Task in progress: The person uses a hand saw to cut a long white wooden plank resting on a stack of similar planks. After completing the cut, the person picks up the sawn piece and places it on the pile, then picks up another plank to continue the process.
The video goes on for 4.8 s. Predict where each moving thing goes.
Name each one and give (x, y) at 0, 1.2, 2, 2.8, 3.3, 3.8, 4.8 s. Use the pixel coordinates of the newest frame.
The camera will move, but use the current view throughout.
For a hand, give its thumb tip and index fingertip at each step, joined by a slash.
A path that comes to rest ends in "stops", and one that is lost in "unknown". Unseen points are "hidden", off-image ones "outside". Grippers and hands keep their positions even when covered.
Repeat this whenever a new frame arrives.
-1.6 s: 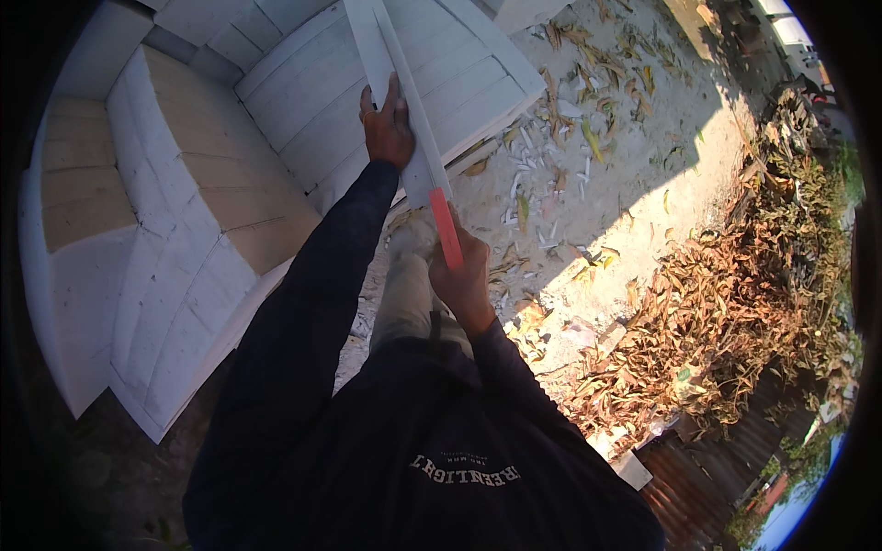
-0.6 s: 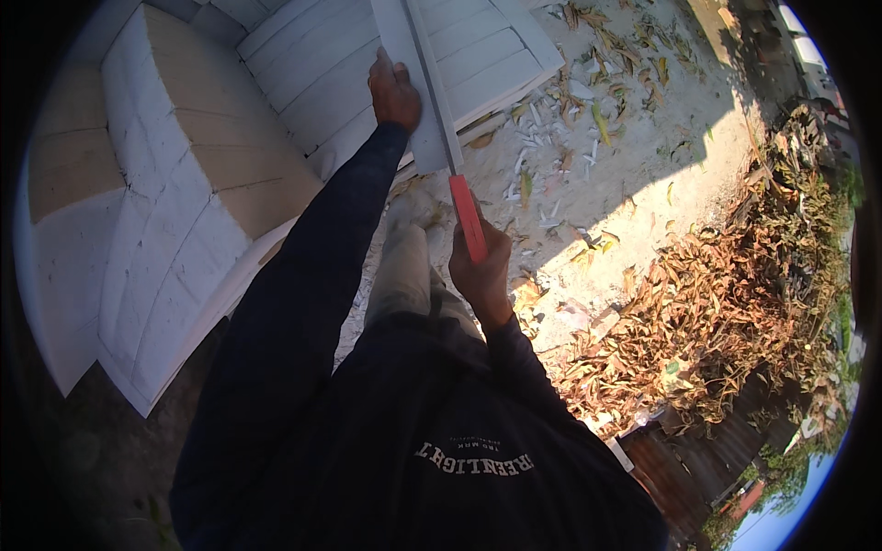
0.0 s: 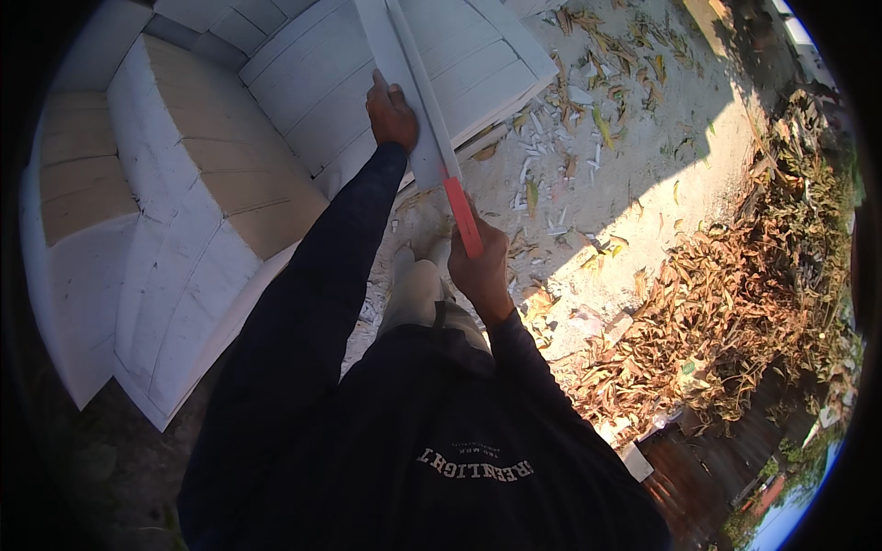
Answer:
hand saw with red handle: (436, 124) (446, 171) (448, 160) (455, 176) (450, 157) (439, 125) (449, 157)
right hand: (461, 232)/(461, 205) (467, 267)/(473, 229) (471, 247)/(470, 247) (477, 265)/(480, 264) (477, 254)/(477, 252) (465, 229)/(467, 226) (479, 251)/(481, 255)

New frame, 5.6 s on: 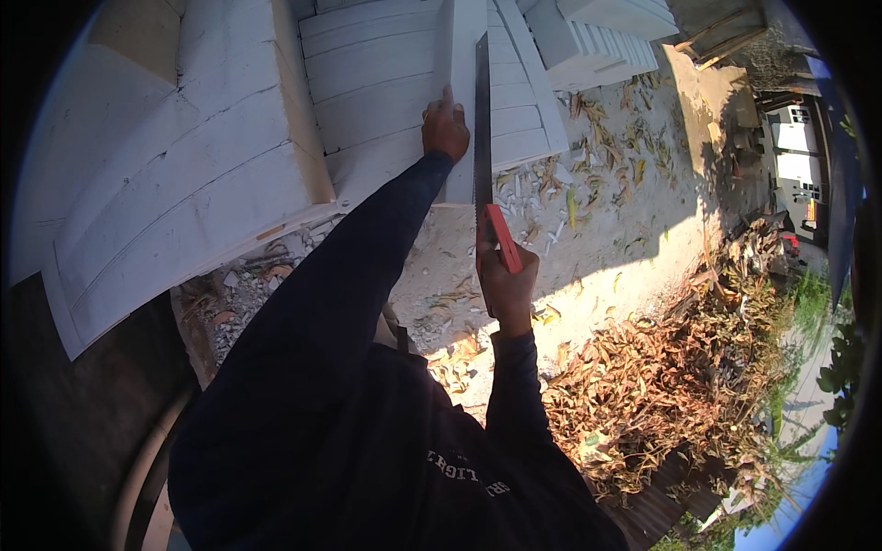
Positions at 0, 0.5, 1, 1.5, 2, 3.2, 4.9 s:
hand saw with red handle: (484, 168) (493, 170) (481, 183) (479, 183) (483, 164) (475, 190) (472, 220)
right hand: (488, 249)/(487, 265) (507, 232)/(506, 250) (484, 266)/(481, 269) (478, 255)/(479, 265) (484, 252)/(484, 266) (474, 280)/(475, 266) (466, 300)/(475, 275)

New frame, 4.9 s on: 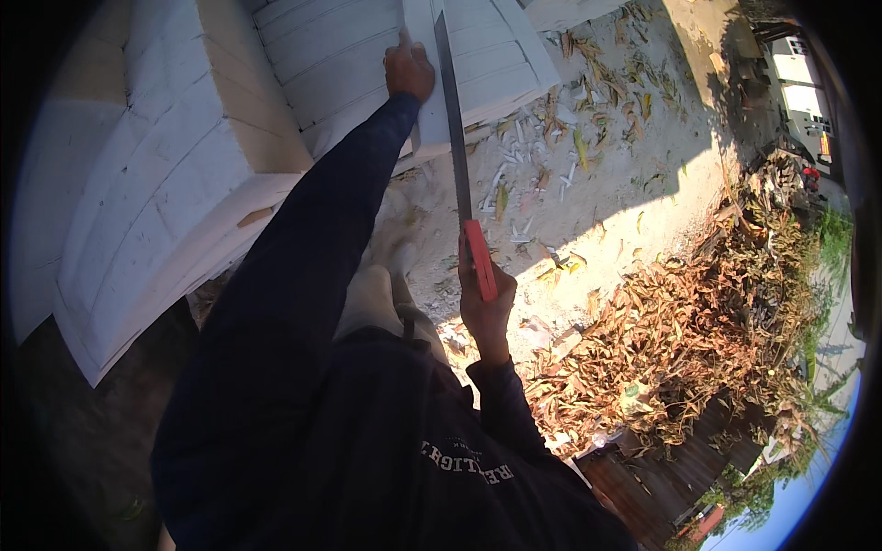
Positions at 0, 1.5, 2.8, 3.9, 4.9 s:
hand saw with red handle: (459, 163) (463, 181) (466, 193) (455, 142) (446, 144)
right hand: (465, 251)/(472, 222) (470, 273)/(475, 244) (478, 295)/(482, 271) (463, 253)/(474, 223) (452, 255)/(467, 222)

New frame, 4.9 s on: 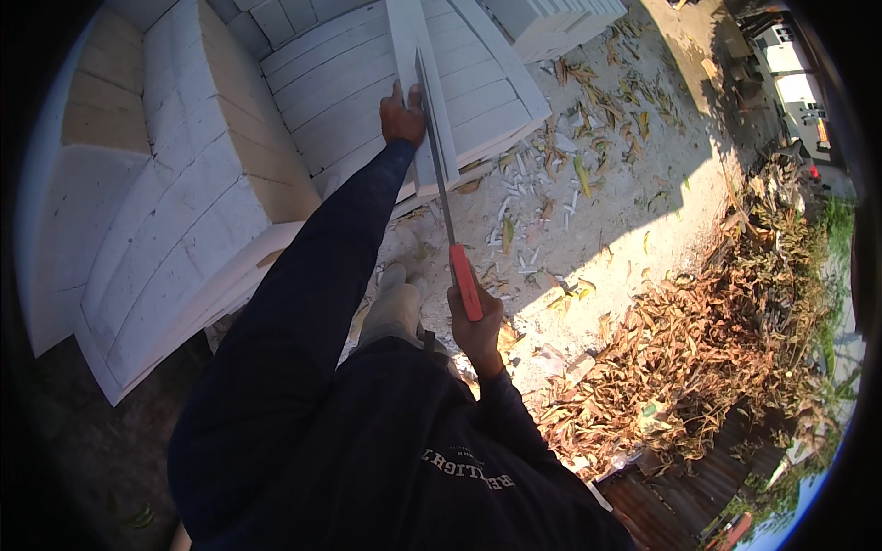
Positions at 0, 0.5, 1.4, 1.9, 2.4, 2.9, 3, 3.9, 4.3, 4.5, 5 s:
left hand: (417, 86)/(396, 81) (413, 87)/(395, 82) (396, 93)/(394, 86) (413, 100)/(396, 92) stops
right hand: (453, 291)/(465, 260) (448, 292)/(454, 272) (438, 289)/(443, 268) (447, 289)/(449, 264) (450, 290)/(456, 265) (455, 295)/(462, 261) (455, 294)/(463, 260) (456, 291)/(463, 256) (449, 281)/(458, 250) stops

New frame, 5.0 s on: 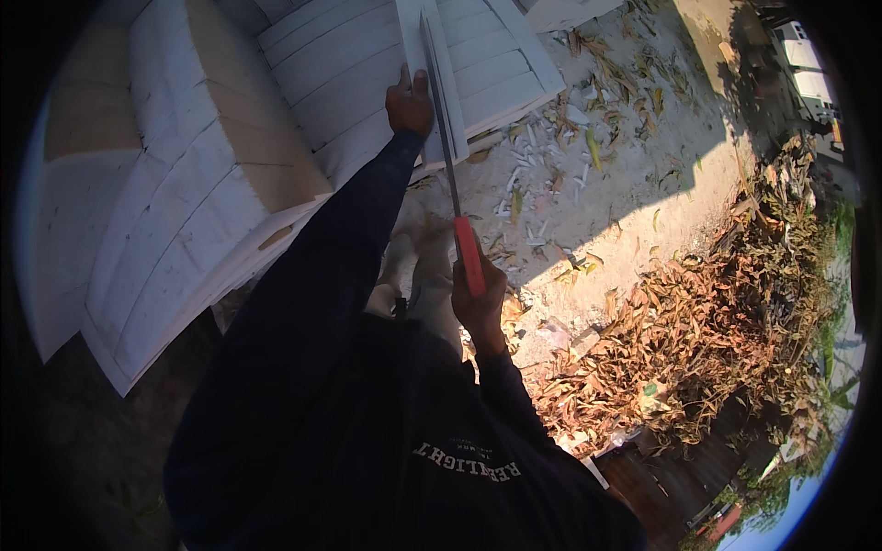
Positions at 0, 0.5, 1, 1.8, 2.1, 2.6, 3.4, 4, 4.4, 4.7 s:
hand saw with red handle: (448, 160) (445, 149) (443, 139) (443, 129) (442, 123) (443, 113) (447, 136) (450, 147) (450, 143) (449, 153)
right hand: (458, 260)/(465, 228) (456, 248)/(460, 222) (458, 238)/(461, 205) (457, 221)/(457, 217) (453, 223)/(455, 196) (463, 217)/(463, 207) (472, 221)/(475, 233) (475, 251)/(475, 221) (472, 240)/(470, 220) (470, 252)/(467, 229)

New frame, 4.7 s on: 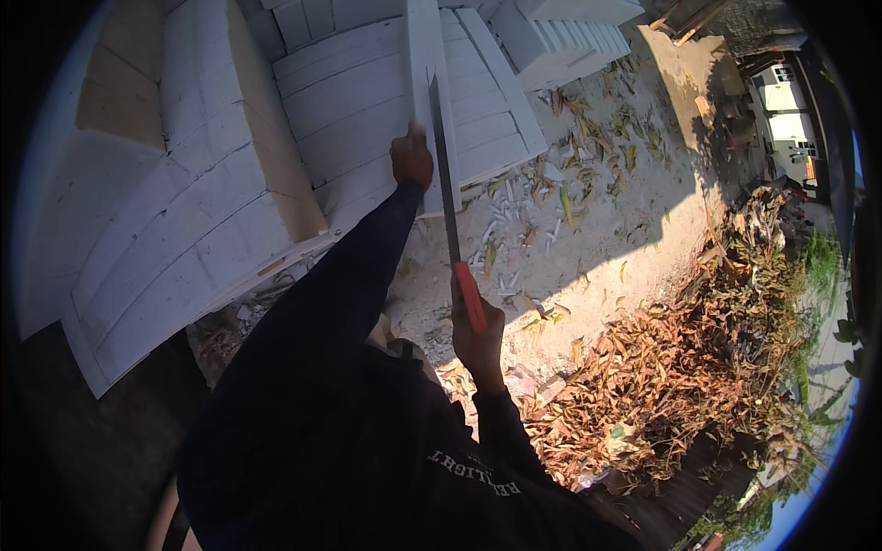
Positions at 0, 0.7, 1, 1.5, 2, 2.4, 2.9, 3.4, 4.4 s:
hand saw with red handle: (448, 207) (456, 205) (451, 179) (451, 232) (448, 200) (447, 199) (446, 204) (448, 247) (449, 208)
right hand: (460, 295)/(458, 275) (468, 289)/(468, 283) (466, 264)/(470, 272) (455, 316)/(455, 305) (452, 286)/(453, 291) (453, 296)/(452, 273) (456, 302)/(456, 277) (455, 334)/(462, 303) (453, 304)/(458, 276)

